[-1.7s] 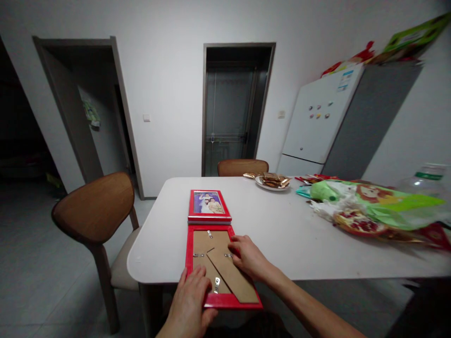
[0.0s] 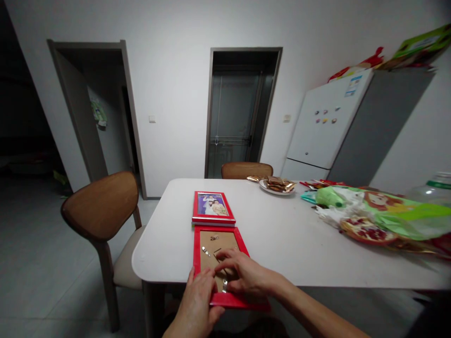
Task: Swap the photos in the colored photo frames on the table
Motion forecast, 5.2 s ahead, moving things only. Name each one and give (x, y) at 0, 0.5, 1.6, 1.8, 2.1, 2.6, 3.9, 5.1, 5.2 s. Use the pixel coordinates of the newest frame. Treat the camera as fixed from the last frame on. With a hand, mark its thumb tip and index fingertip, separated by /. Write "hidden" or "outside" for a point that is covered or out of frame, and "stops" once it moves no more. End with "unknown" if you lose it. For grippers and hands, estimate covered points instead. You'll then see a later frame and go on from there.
red photo frame: (225, 266) (226, 265) (225, 265) (227, 263) (231, 259) (237, 261) (236, 265) stops
brown backing board with stand: (224, 263) (230, 261) (174, 259) stops
photo of couple with red dress: hidden hidden (225, 262) (226, 259) (229, 254) (198, 255) (190, 229) (236, 261) (235, 263)
left hand: (217, 310)/(222, 281) (212, 310)/(217, 272) (158, 259)/(156, 245) (181, 265)/(179, 246) (241, 292)/(239, 260) (182, 263)/(177, 244) (181, 238)/(183, 230) (229, 303)/(231, 283) (218, 305)/(219, 275)
right hand: (231, 287)/(215, 274) (226, 270)/(220, 254) (247, 255)/(243, 240) unknown

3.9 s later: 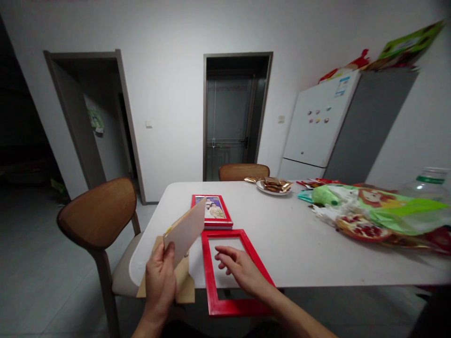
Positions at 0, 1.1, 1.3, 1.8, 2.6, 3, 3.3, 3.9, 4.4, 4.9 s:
brown backing board with stand: (173, 269) (173, 269) (173, 269) (166, 260) (230, 267) stops
photo of couple with red dress: (185, 234) (233, 264) (233, 267) (234, 265) hidden hidden hidden hidden hidden hidden
left hand: (176, 244)/(179, 236) (227, 308)/(229, 287) (216, 311)/(217, 280) (162, 291)/(166, 266) (231, 302)/(229, 268) (231, 294)/(229, 271) (235, 302)/(228, 274) (233, 320)/(223, 275) stops
right hand: (220, 252)/(214, 248) (241, 245)/(243, 244) (239, 247)/(242, 244) (171, 302)/(175, 273) (255, 281)/(245, 269) (256, 290)/(244, 272) (249, 281)/(240, 270) (236, 260)/(237, 260) (240, 259)/(239, 259) (238, 266)/(239, 260)

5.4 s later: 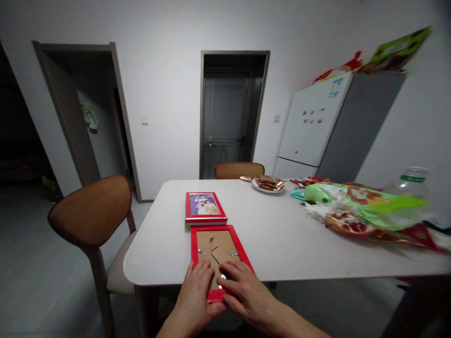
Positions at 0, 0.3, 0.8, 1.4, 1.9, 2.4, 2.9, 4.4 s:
left hand: (222, 309)/(215, 272) (221, 312)/(215, 273) (222, 315)/(216, 275) (222, 314)/(215, 275) (222, 317)/(217, 276) (221, 316)/(217, 279) (222, 318)/(215, 292) (215, 314)/(212, 290)
right hand: (224, 298)/(218, 290) (222, 287)/(218, 288) (220, 284)/(219, 287) (222, 284)/(219, 286) (232, 285)/(225, 292) (206, 251)/(205, 255) (209, 244)/(206, 243) (211, 232)/(211, 232)

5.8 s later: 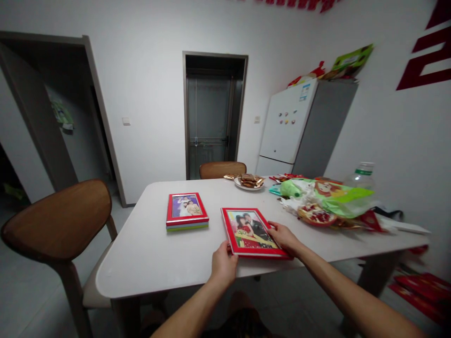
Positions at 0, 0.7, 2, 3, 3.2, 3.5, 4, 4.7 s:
red photo frame: (186, 207) (185, 208) (192, 266) stops
left hand: (237, 256)/(238, 243) (201, 238)/(200, 236) (197, 314)/(205, 287) (183, 317)/(183, 286) stops
right hand: (266, 226)/(262, 222) (202, 226)/(201, 216) (213, 257)/(213, 238) (201, 252)/(199, 249) (177, 262)/(178, 264) (182, 248)/(183, 246) (191, 247)/(187, 235) (197, 270)/(191, 256)

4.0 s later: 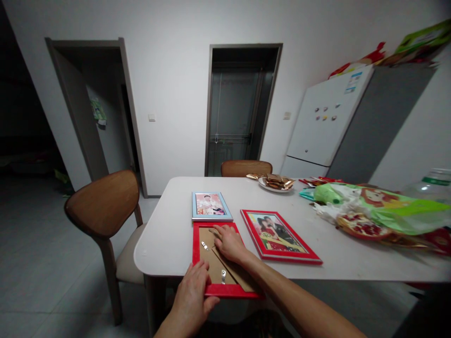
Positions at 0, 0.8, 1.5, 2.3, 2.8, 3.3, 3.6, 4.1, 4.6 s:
brown backing board with stand: (220, 255) (223, 254) (187, 244) (162, 251) stops
purple wedding photo with cream back: hidden hidden (224, 253) (218, 257) (223, 247) (188, 247) (191, 254) (192, 254) (200, 238)
left hand: (213, 299)/(213, 272) (210, 300)/(212, 272) (173, 246)/(167, 235) (201, 272)/(203, 253) (234, 281)/(230, 248) (176, 257)/(173, 239) (173, 270)/(171, 255) (193, 287)/(197, 259) (194, 246)/(195, 238)
right hand: (218, 239)/(213, 228) (225, 262)/(218, 248) (232, 246)/(229, 235) (237, 253)/(238, 233) (236, 238)/(240, 220) (244, 242)/(242, 230) (243, 247)/(241, 242) (210, 250)/(210, 231) (215, 237)/(211, 233)

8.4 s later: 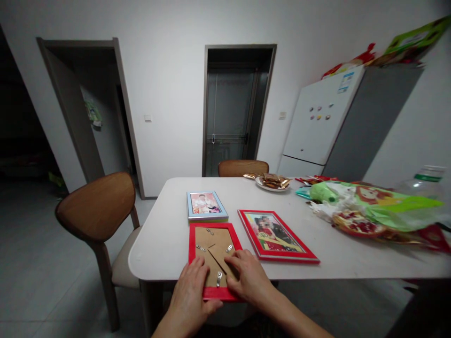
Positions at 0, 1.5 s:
left hand: (215, 300)/(210, 268) (214, 290)/(213, 267)
right hand: (229, 273)/(222, 260) (222, 283)/(218, 282)

